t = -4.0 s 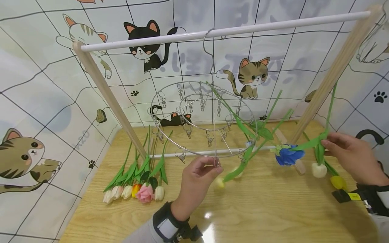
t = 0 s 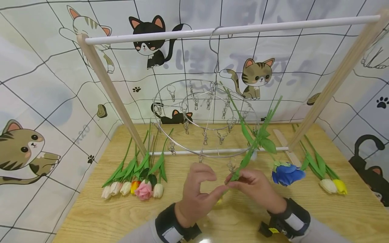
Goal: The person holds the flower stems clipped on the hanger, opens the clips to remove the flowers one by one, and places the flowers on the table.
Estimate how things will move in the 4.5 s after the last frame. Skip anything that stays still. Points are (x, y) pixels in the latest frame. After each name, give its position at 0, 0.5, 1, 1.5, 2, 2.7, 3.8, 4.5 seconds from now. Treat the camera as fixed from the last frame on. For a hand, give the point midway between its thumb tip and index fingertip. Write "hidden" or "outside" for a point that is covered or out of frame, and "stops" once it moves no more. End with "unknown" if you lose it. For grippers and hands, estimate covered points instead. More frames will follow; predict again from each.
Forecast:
pale yellow tulip: (249, 155) (242, 158) (239, 158) (239, 157) (239, 160) (241, 160) (281, 155) (339, 130)
left hand: (222, 180) (231, 170) (230, 170) (228, 174) (224, 172) (226, 170) stops
right hand: (232, 183) (226, 185) (227, 185) (225, 188) (226, 188) (230, 183) (273, 175) (332, 134)

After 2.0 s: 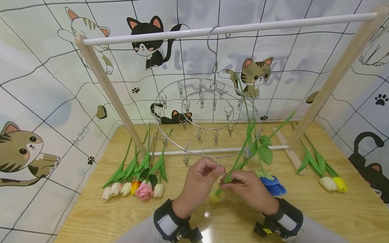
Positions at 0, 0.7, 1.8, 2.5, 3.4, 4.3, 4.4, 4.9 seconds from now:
pale yellow tulip: (238, 159) (240, 159) (280, 154) (337, 128) (310, 148) (301, 162) stops
right hand: (226, 187) (230, 183) (272, 174) (331, 132) (313, 147) (304, 157) stops

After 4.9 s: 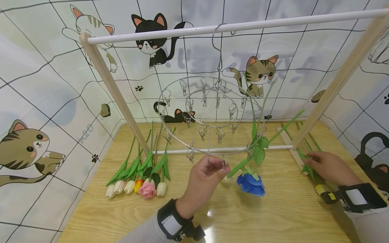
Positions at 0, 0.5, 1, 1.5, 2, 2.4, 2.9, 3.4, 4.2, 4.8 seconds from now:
white tulip: (250, 157) (250, 157) (250, 157) (249, 156) (248, 160) (248, 164) (250, 166) (249, 168) stops
left hand: (229, 168) (229, 169) (230, 169) (230, 169) (230, 169) (229, 167) (220, 163) (241, 174) (246, 165) (244, 169)
right hand: (309, 158) (287, 151) (258, 156) (247, 160) (243, 166) (243, 168) (243, 171) (240, 176) (238, 176) (236, 177)

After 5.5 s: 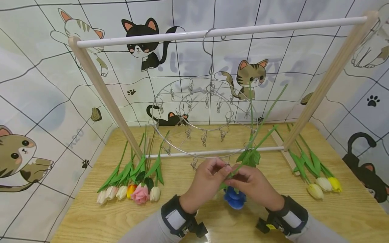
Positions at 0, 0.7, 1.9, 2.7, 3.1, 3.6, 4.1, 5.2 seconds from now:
white tulip: (237, 169) (239, 170) (262, 156) (307, 144) (300, 140) (298, 140) (294, 149) (289, 155)
right hand: (227, 179) (230, 180) (256, 158) (306, 140) (301, 138) (300, 142) (298, 145) (290, 154)

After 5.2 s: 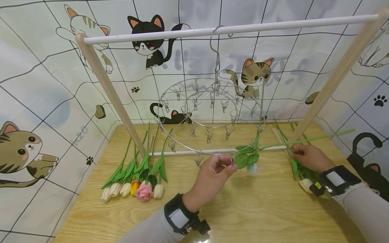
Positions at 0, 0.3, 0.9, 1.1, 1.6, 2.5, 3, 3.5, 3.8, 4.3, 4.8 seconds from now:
blue rose: (252, 154) (252, 154) (252, 154) (252, 154) (252, 151) (260, 153) (264, 157) (259, 166) stops
left hand: (238, 165) (238, 165) (238, 165) (238, 165) (239, 165) (236, 164) (230, 179) (240, 163) (239, 163) (238, 166) (237, 169)
right hand: (294, 155) (295, 152) (277, 153) (268, 156) (249, 153) (248, 156) (247, 160) (236, 169) (233, 170) stops

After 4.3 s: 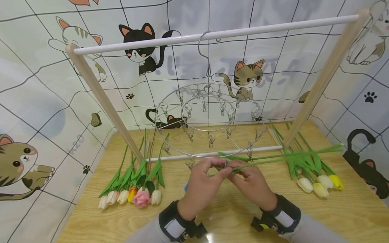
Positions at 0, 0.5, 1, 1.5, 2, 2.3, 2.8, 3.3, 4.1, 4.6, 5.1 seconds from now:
blue rose: (243, 165) (241, 166) (241, 165) (243, 170) (263, 171) (284, 160) (293, 147) (286, 151) (283, 160) (283, 163) (283, 164)
right hand: (227, 172) (226, 173) (227, 173) (231, 174) (256, 172) (278, 161) (290, 149) (288, 149) (284, 156) (282, 159) (276, 154)

